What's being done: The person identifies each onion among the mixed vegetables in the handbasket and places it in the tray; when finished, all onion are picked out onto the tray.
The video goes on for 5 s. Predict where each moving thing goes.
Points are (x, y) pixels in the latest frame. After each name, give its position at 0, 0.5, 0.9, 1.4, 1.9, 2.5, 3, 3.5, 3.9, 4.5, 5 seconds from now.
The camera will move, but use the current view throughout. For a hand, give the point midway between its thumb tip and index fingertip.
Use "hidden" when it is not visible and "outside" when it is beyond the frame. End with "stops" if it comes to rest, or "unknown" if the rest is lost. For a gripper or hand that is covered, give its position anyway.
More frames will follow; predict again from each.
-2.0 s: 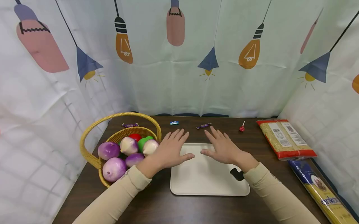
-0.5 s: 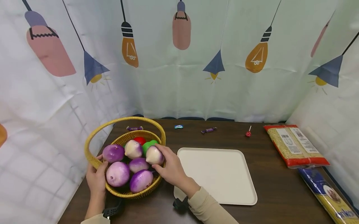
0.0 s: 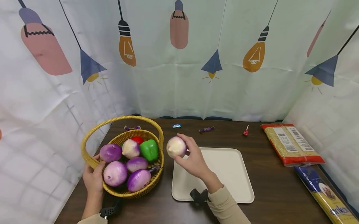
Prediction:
small white onion with purple base: (177, 147) (203, 144) (194, 155) (186, 156) stops
dark purple onion: (139, 180) (139, 180) (139, 180) (139, 180) (139, 180) (139, 180) (138, 180) (137, 181) (136, 181) (179, 151) (214, 146)
right hand: (169, 147) (196, 142) (188, 154) (181, 154) (182, 155) (154, 158) (129, 179) (129, 181) (128, 181) (173, 152) (206, 143)

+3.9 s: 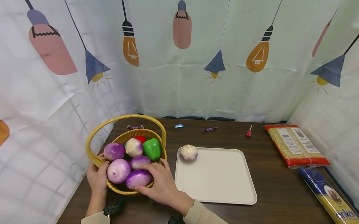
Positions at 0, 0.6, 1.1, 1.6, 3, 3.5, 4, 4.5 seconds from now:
dark purple onion: (139, 179) (181, 150) (216, 146) (219, 154) (213, 155) stops
right hand: (130, 179) (175, 151) (208, 143) (211, 154) (191, 151) (153, 163) (131, 161) (128, 169)

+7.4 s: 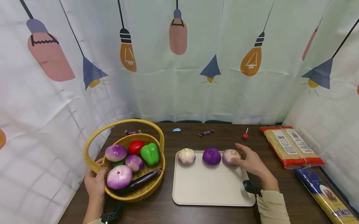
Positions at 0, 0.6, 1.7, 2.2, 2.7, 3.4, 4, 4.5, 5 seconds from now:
large purple onion with lilac base: (119, 177) (119, 177) (120, 177) (121, 179) (156, 172) (188, 179) stops
right hand: (230, 152) (180, 162) (111, 179) (110, 182) (144, 173) (179, 180) (184, 180) (182, 182) (159, 174)

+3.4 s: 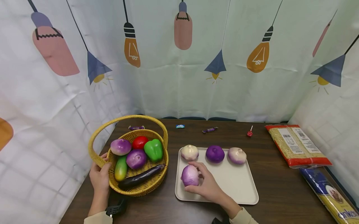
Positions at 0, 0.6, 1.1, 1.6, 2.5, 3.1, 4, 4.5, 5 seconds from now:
large white onion with purple base: (136, 159) (136, 159) (136, 159) (136, 159) (134, 159) (133, 163) (128, 166) (155, 165) (201, 166)
right hand: (182, 177) (186, 177) (185, 178) (162, 171) (124, 160) (122, 164) (118, 169) (145, 165) (192, 169)

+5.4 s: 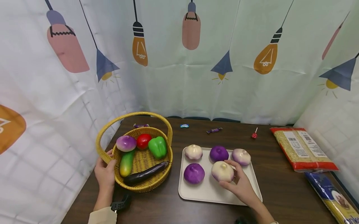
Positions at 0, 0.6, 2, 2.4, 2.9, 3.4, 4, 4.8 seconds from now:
flat white and purple onion: (126, 144) (126, 144) (126, 144) (126, 144) (126, 144) (125, 144) (124, 151) (141, 152)
right hand: (218, 173) (217, 179) (135, 164) (125, 150) (122, 144) (120, 140) (115, 152) (130, 153)

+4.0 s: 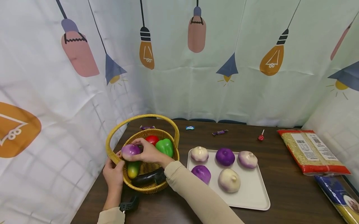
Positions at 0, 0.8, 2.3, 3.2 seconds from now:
flat white and purple onion: (131, 152) (148, 153) (251, 168) (255, 183)
right hand: (123, 152) (138, 153) (250, 168) (253, 184)

